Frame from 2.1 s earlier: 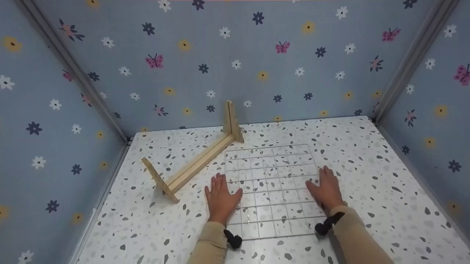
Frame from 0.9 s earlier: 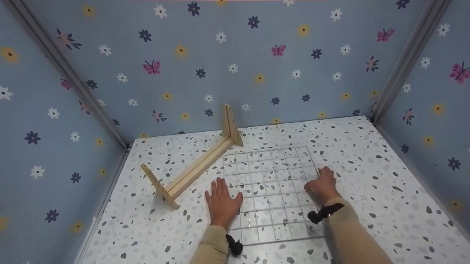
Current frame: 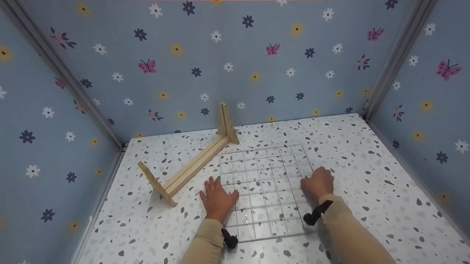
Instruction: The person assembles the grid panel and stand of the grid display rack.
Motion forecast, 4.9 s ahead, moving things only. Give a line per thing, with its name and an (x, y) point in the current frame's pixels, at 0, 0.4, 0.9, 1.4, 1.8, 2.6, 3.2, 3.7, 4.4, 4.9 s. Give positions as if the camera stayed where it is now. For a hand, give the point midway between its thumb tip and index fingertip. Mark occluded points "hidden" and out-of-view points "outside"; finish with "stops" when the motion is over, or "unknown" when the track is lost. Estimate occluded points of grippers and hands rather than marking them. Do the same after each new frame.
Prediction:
white wire grid panel: (267, 188) (265, 188) (264, 188) (264, 185) (266, 184) (264, 178) (263, 173) (262, 170) (262, 166) (262, 163)
left hand: (222, 180) (223, 185) (223, 185) (223, 182) (222, 177) (219, 172) (212, 164) (211, 159) (210, 155) (209, 152)
right hand: (304, 175) (305, 174) (302, 170) (303, 165) (306, 164) (305, 158) (304, 152) (305, 149) (304, 145) (304, 143)

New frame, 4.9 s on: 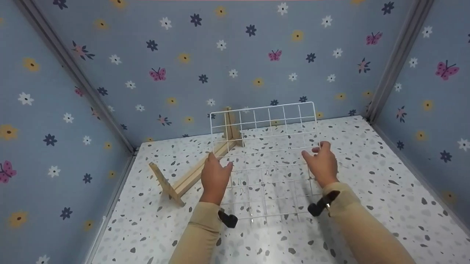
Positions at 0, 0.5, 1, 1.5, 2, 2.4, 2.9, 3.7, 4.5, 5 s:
left hand: (216, 153) (215, 152) (215, 151) (214, 149) (213, 149) (213, 149) (213, 148) stops
right hand: (307, 143) (307, 142) (307, 141) (306, 140) (305, 139) (306, 139) (306, 137) stops

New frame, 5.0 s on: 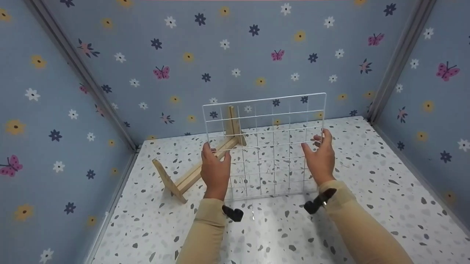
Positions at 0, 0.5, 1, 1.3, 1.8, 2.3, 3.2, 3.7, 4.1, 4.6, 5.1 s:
left hand: (213, 143) (214, 143) (215, 143) (215, 143) (217, 143) (217, 146) (218, 149) stops
right hand: (307, 132) (307, 132) (308, 131) (309, 131) (310, 131) (311, 135) (311, 140) (294, 147) (275, 149) (264, 145) (260, 146)

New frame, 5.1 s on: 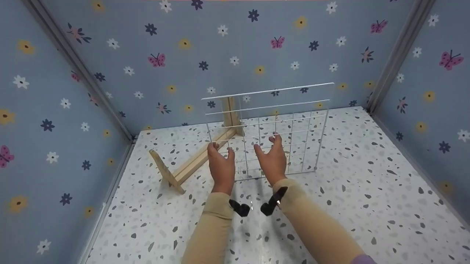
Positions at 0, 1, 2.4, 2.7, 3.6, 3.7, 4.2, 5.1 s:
left hand: (217, 141) (216, 141) (169, 128) (157, 128) (149, 140) (149, 142) (148, 145) (147, 147)

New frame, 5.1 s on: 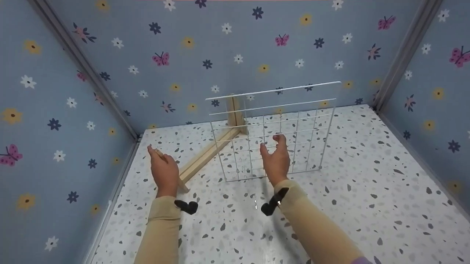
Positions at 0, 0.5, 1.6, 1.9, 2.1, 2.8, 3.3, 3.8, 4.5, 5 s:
white wire grid panel: (272, 142) (272, 142) (273, 142) (274, 141) (274, 140) (276, 134) (278, 128) (278, 120) (275, 109) (271, 103)
wooden rack stand: (209, 154) (210, 154) (219, 152) (223, 152) (225, 153) (234, 154) (241, 156) (246, 156) stops
left hand: (151, 146) (153, 145) (162, 143) (166, 142) (169, 142) (178, 141) (184, 141) (188, 142) (191, 142) (192, 142)
right hand: (262, 136) (262, 136) (264, 133) (265, 131) (265, 130) (267, 126) (269, 120) (268, 115) (268, 103) (264, 97)

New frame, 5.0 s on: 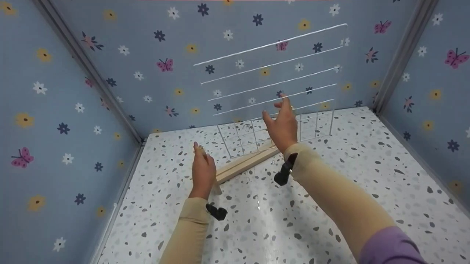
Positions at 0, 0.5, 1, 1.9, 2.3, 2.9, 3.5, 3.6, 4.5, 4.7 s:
white wire grid panel: (272, 105) (268, 98) (263, 95) (254, 90) (248, 86) (245, 84) (245, 84) (245, 84) (247, 81) (248, 80)
right hand: (266, 100) (261, 93) (257, 91) (247, 86) (241, 83) (240, 80) stops

